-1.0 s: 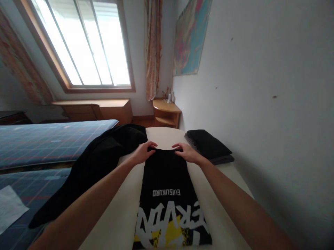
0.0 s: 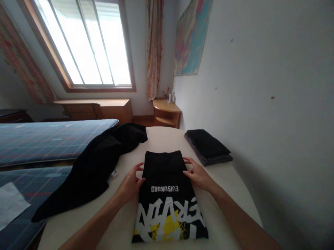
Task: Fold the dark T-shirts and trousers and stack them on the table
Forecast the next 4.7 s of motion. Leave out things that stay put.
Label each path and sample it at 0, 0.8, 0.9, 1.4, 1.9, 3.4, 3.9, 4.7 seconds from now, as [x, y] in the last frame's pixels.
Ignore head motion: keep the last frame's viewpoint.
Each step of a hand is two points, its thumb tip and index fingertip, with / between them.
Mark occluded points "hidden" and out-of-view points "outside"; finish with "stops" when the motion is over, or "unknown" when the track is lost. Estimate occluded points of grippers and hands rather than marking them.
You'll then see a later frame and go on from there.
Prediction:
black T-shirt with white and yellow print: [167, 194] [167, 195] [167, 195] [167, 195] [167, 193] [170, 208] [169, 213] [167, 213]
left hand: [143, 178]/[143, 164] [151, 177]/[150, 164] [154, 175]/[155, 162] [152, 162]/[150, 154] [150, 159]/[149, 149] [140, 203]/[143, 196] [126, 241]/[140, 238] [165, 210]/[168, 186]
right hand: [185, 172]/[182, 157] [173, 176]/[174, 165] [168, 175]/[168, 164] [172, 161]/[174, 153] [176, 158]/[176, 151] [203, 197]/[188, 188] [213, 237]/[193, 230] [167, 214]/[165, 186]

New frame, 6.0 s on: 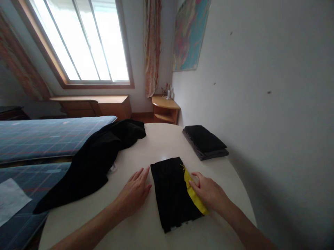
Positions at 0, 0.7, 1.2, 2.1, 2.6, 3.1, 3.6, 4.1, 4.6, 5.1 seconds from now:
black T-shirt with white and yellow print: [176, 192] [177, 194] [180, 191] [207, 130] [205, 135] [206, 133] [203, 135] stops
black T-shirt with pink lettering: [93, 160] [93, 160] [93, 160] [93, 160] [93, 160] [93, 160] [93, 160] [91, 161] [99, 155] [133, 162]
left hand: [149, 184]/[151, 168] [156, 183]/[156, 173] [172, 191]/[164, 167] [203, 139]/[198, 123] [196, 151]/[193, 136] [161, 159]/[163, 153] [153, 154]/[154, 148] [119, 142]/[119, 142] [134, 131]/[136, 132] [161, 150]/[161, 144]
right hand: [191, 180]/[191, 174] [185, 177]/[189, 179] [190, 182]/[184, 169] [214, 128]/[213, 122] [214, 135]/[212, 131] [194, 140]/[198, 134] [172, 156]/[173, 149] [173, 157]/[173, 150] [173, 157]/[173, 150] [174, 163]/[169, 158]

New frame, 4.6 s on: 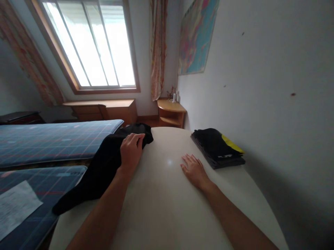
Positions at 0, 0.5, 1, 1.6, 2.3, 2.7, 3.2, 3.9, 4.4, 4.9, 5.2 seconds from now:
black T-shirt with pink lettering: [107, 162] [141, 170] [157, 182] [169, 196] [172, 199] [172, 189] [167, 202] [186, 205] [188, 212] [191, 189] [190, 198]
left hand: [143, 137]/[144, 138] [171, 158]/[170, 151] [159, 174]/[163, 170] [161, 164]/[158, 151] [181, 177]/[186, 160] [155, 153]/[158, 149] [157, 154]/[148, 164] [162, 163]/[169, 155] [164, 164]/[160, 166] [147, 141]/[149, 140] [161, 148]/[161, 138]
right hand: [182, 165]/[182, 157] [185, 172]/[179, 166] [191, 168]/[185, 163] [181, 174]/[179, 167] [194, 160]/[190, 154] [206, 153]/[204, 147] [183, 186]/[179, 182] [193, 161]/[191, 162] [176, 186]/[168, 171] [217, 147]/[214, 151] [196, 157]/[194, 160]

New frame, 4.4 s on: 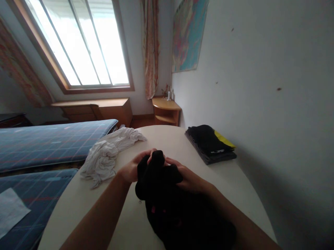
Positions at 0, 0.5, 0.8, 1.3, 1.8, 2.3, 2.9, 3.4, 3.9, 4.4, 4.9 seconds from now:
black T-shirt with pink lettering: [180, 208] [183, 186] [183, 194] [183, 196] [183, 194] [181, 190] [179, 190] [160, 178] [154, 175] [153, 167] [158, 167]
left hand: [153, 163]/[150, 165] [138, 140]/[140, 139] [153, 147]/[153, 136] [146, 162]/[144, 148] [147, 153]/[140, 159] [148, 158]/[140, 144] [153, 166]/[159, 159] [139, 153]/[135, 146] [136, 152]/[135, 143] [146, 151]/[142, 154] [158, 157]/[160, 151]
right hand: [169, 183]/[161, 169] [208, 143]/[205, 147] [187, 153]/[186, 157] [190, 171]/[182, 150] [200, 145]/[202, 140] [186, 164]/[189, 146] [186, 170]/[186, 167] [191, 149]/[192, 144] [182, 160]/[180, 161] [191, 150]/[190, 146] [190, 157]/[190, 162]

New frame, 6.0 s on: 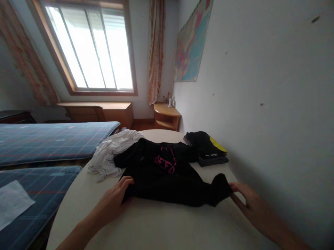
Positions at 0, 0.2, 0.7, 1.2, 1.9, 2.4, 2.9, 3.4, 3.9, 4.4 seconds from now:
black T-shirt with pink lettering: [166, 172] [166, 172] [164, 171] [164, 171] [164, 170] [162, 188] [161, 195] [158, 197] [154, 203] [155, 201]
left hand: [125, 197]/[135, 186] [120, 206]/[135, 194] [124, 186]/[129, 191] [135, 207]/[144, 191] [133, 188]/[135, 188] [103, 241]/[109, 228] [130, 179]/[131, 172] [114, 190]/[128, 178] [124, 156]/[125, 154] [131, 150]/[134, 147]
right hand: [228, 192]/[226, 190] [226, 188]/[225, 186] [209, 196]/[203, 195] [210, 179]/[205, 180] [215, 185]/[207, 178] unknown

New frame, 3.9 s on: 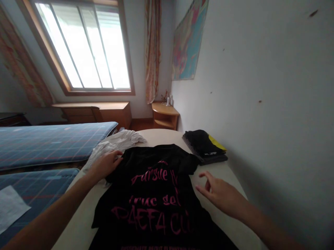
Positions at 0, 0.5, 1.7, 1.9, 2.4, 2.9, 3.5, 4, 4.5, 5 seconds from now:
black T-shirt with pink lettering: [154, 205] [154, 202] [158, 193] [158, 193] [158, 191] [158, 186] [158, 187] [157, 193] [153, 192] [154, 194]
left hand: [122, 157]/[123, 156] [129, 151]/[133, 148] [148, 152]/[145, 154] [139, 149]/[139, 147] [135, 150]/[136, 147] [135, 134]/[134, 133] [132, 154]/[130, 147] [113, 181]/[109, 173] [113, 175]/[113, 168] [176, 195]/[180, 182]
right hand: [198, 184]/[199, 179] [184, 168]/[185, 167] [192, 151]/[192, 153] [187, 152]/[191, 154] [177, 145]/[177, 144] [178, 132]/[179, 132] [168, 156]/[167, 153] [180, 178]/[177, 169] [185, 201]/[181, 181] [182, 159]/[184, 153]

